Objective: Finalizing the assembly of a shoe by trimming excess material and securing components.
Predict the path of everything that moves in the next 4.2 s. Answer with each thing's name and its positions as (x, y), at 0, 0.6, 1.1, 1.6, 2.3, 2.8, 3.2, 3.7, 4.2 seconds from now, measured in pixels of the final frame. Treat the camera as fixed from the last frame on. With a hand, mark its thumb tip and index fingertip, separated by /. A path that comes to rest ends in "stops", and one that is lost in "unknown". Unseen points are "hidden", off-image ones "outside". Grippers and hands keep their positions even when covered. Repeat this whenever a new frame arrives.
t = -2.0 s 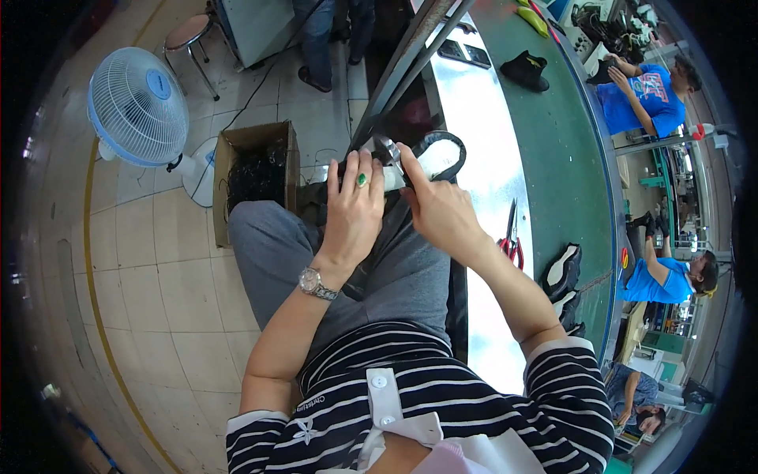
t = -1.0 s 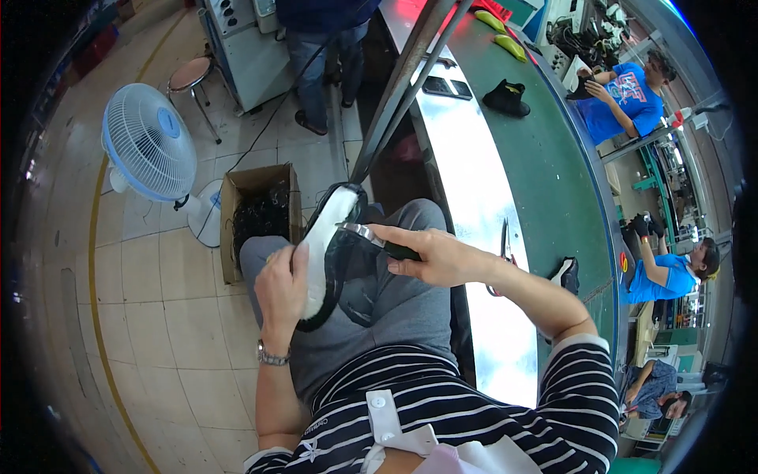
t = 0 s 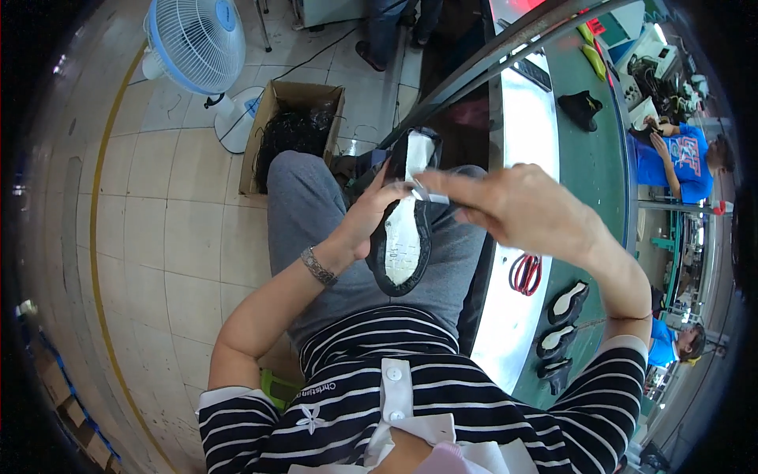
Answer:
black ankle boot with white insole: (406, 213) (404, 209) (408, 213) (412, 212) (411, 212) (405, 208) (409, 218) (447, 217) (571, 228)
green-handled lasting pliers: (448, 199) (433, 163) (425, 195) (419, 216) (412, 244) (468, 181) (514, 211) (524, 216) (524, 216)
left hand: (405, 186)/(405, 165) (414, 193)/(409, 161) (392, 204)/(407, 186) (412, 235)/(398, 191) (412, 272)/(409, 227) (397, 247)/(397, 201) (429, 242)/(406, 178) (432, 281)/(429, 177) (505, 281)/(522, 215)
right hand: (469, 223)/(432, 184) (446, 177)/(419, 137) (437, 214)/(412, 171) (431, 235)/(405, 189) (448, 251)/(403, 213) (463, 202)/(470, 158) (506, 229)/(521, 210) (434, 281)/(463, 217) (570, 251)/(561, 252)

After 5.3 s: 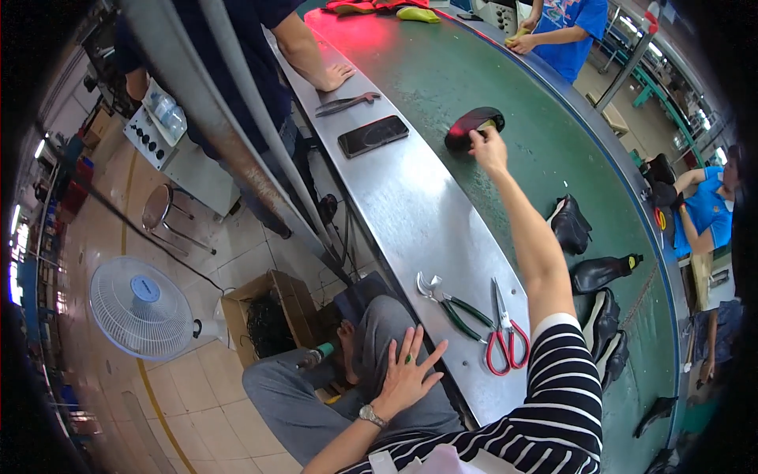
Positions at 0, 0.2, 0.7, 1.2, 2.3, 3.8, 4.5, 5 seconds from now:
black ankle boot with white insole: (474, 128) (485, 168) (373, 397) (296, 420) (321, 406) (334, 397) (333, 403) (332, 404)
green-handled lasting pliers: (450, 306) (450, 306) (450, 306) (447, 289) (328, 377) (330, 344) (344, 353) (453, 245)
short black tie string: hidden hidden hidden (276, 409) (310, 380) (314, 375) (309, 381) (308, 380)
left hand: (440, 374)/(446, 342) (431, 376)/(421, 332) (391, 429)/(351, 363) (281, 425)/(285, 403) (284, 357)/(291, 339) (290, 351)/(294, 328) (295, 372)/(285, 335) (290, 346)/(298, 341)
right hand: (470, 128)/(474, 131) (504, 121)/(508, 135) (392, 314)/(385, 320) (451, 296)/(447, 274) (314, 388)/(314, 353) (336, 364)/(288, 328) (345, 379)/(304, 344) (438, 265)/(451, 235)

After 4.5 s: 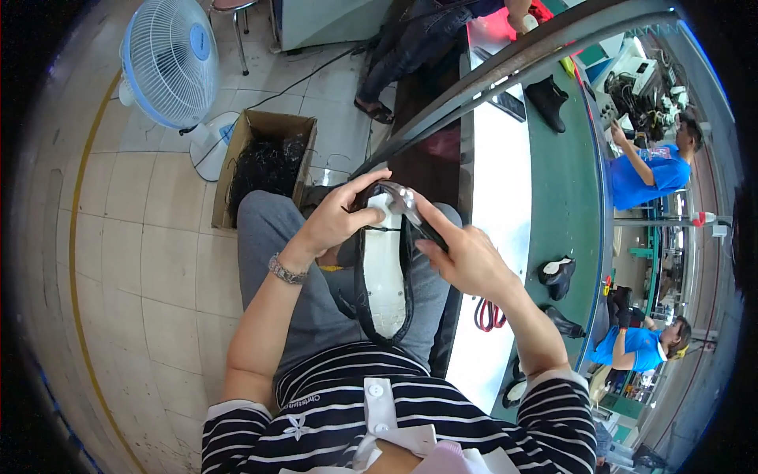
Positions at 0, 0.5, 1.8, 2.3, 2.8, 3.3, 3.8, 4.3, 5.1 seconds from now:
green-handled lasting pliers: (424, 224) (497, 212) (503, 221) (503, 221) (505, 207) (471, 209) (426, 207) (436, 178) (514, 223)
red-handled scissors: (489, 308) (489, 308) (424, 306) (502, 295) (498, 301) stops
short black tie string: (381, 229) (375, 228) (382, 221) (375, 224) (260, 132) hidden hidden hidden hidden
left hand: (379, 210)/(390, 171) (391, 183)/(397, 185) (369, 218)/(368, 213) (359, 208)/(361, 225) (267, 141)/(265, 131) (386, 203)/(381, 181) (374, 194)/(378, 180) (370, 202)/(380, 186) (401, 228)/(407, 205)
right hand: (427, 246)/(420, 190) (492, 215)/(510, 205) (435, 311)/(413, 341) (495, 305)/(504, 304) (488, 209)/(508, 206) (457, 271)/(446, 227) (426, 253)/(422, 216) (459, 236)/(452, 180) (465, 232)/(469, 189)

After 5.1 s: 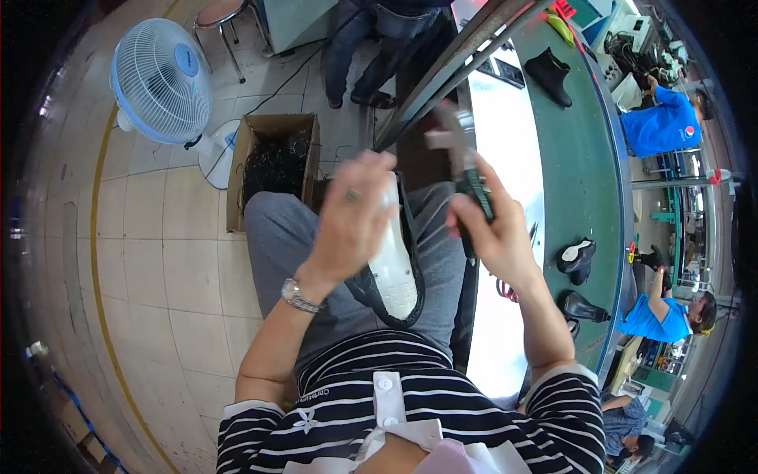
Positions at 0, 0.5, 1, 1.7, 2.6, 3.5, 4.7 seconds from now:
black ankle boot with white insole: (388, 251) (423, 174) (424, 186) (421, 193) stops
green-handled lasting pliers: (469, 180) (545, 225) (524, 215) (563, 187) (532, 184) (486, 192) (469, 188)
left hand: (393, 210)/(395, 185) (448, 151)/(439, 143) (436, 208)/(440, 159) (423, 216)/(442, 178) (430, 211)/(439, 177) (411, 198)/(416, 164) (400, 235)/(370, 149)
right hand: (458, 206)/(456, 160) (505, 227)/(499, 204) (487, 210)/(476, 174) (500, 209)/(500, 163) (480, 205)/(492, 159) (473, 210)/(471, 162) (475, 189)/(475, 152)

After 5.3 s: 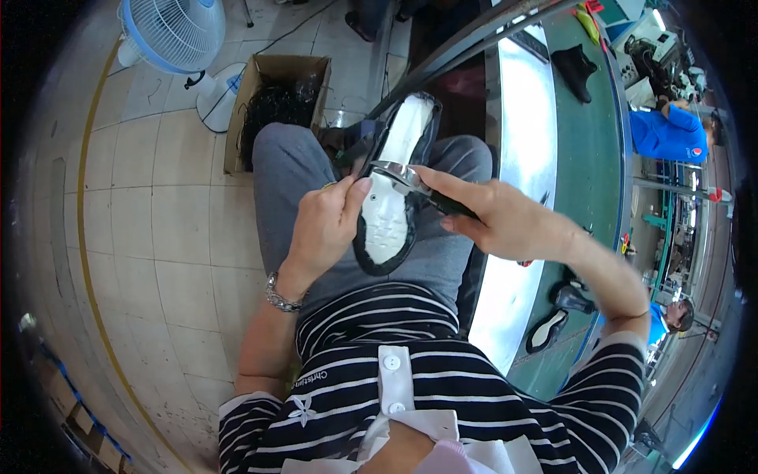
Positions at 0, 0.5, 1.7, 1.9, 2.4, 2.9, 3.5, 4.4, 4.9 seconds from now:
green-handled lasting pliers: (429, 193) (433, 208) (444, 141) (428, 146) (417, 165) (415, 238) (412, 195) (513, 180) (518, 186)
left hand: (366, 183)/(360, 187) (374, 159)/(397, 144) (413, 166)/(405, 131) (406, 174)/(400, 136) (390, 182)/(386, 157) (404, 249)/(406, 195) (398, 254)/(393, 182) (398, 254)/(385, 144) (402, 264)/(394, 157)
right hand: (457, 225)/(428, 175) (453, 237)/(426, 185) (444, 162)/(429, 104) (452, 175)/(423, 122) (446, 185)/(407, 134) (433, 235)/(384, 201) (427, 214)/(400, 160) (509, 195)/(517, 174) (452, 253)/(454, 189)

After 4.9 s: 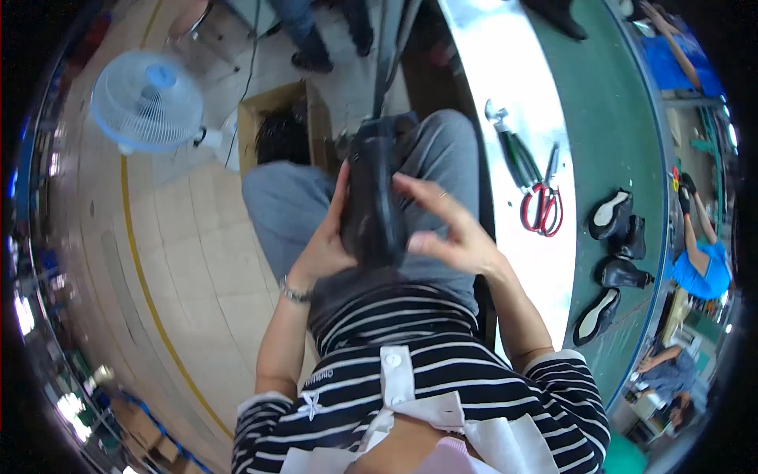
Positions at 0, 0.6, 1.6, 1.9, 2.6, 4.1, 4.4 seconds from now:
black ankle boot with white insole: (373, 198) (533, 136) (609, 166) stops
black ankle boot with white insole: (554, 14) (554, 14) (556, 21) (560, 29) (450, 160) (365, 192) (365, 194)
green-handled lasting pliers: (513, 148) (513, 148) (513, 148) (513, 148) (513, 148) (409, 155) (408, 163)
left hand: (380, 268)/(346, 166) (412, 240)/(420, 170) (456, 226)/(461, 225) (458, 229)/(465, 220) (446, 240)/(426, 134) (337, 122)/(344, 108) (343, 129)/(348, 111)
right hand: (411, 249)/(403, 180) (535, 165)/(563, 146) (532, 2)/outside (571, 25)/(571, 25) (503, 82)/(484, 82) (381, 149)/(383, 132) (393, 174)/(390, 130)

